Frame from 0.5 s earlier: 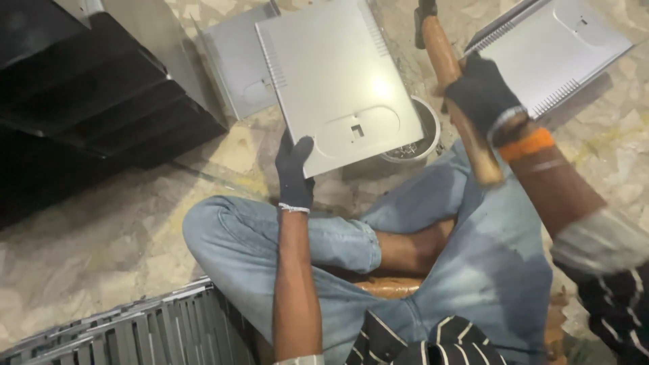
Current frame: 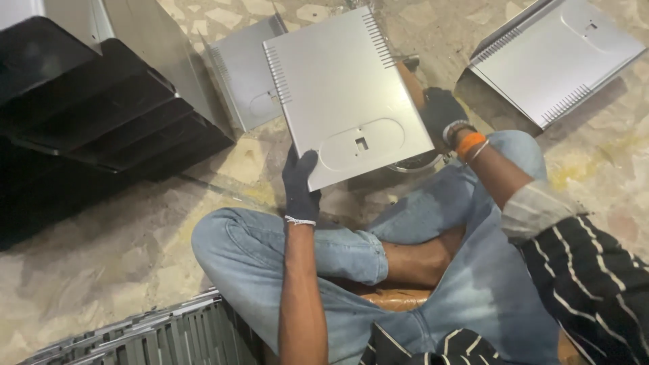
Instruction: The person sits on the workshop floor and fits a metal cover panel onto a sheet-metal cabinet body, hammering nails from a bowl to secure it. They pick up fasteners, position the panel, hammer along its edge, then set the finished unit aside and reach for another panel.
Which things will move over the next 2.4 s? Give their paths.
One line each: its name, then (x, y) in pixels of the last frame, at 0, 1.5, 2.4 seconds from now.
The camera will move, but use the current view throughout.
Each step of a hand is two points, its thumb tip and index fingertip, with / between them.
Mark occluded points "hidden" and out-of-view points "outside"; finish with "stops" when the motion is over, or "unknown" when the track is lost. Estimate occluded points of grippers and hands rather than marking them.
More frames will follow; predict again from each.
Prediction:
silver vented metal cover panel: (347, 98) (265, 65) (259, 81)
left hand: (312, 155)/(307, 135) (268, 118)/(269, 101) (271, 125)/(276, 120)
right hand: (412, 110)/(423, 95) (315, 65)/(321, 54) (313, 106)/(318, 101)

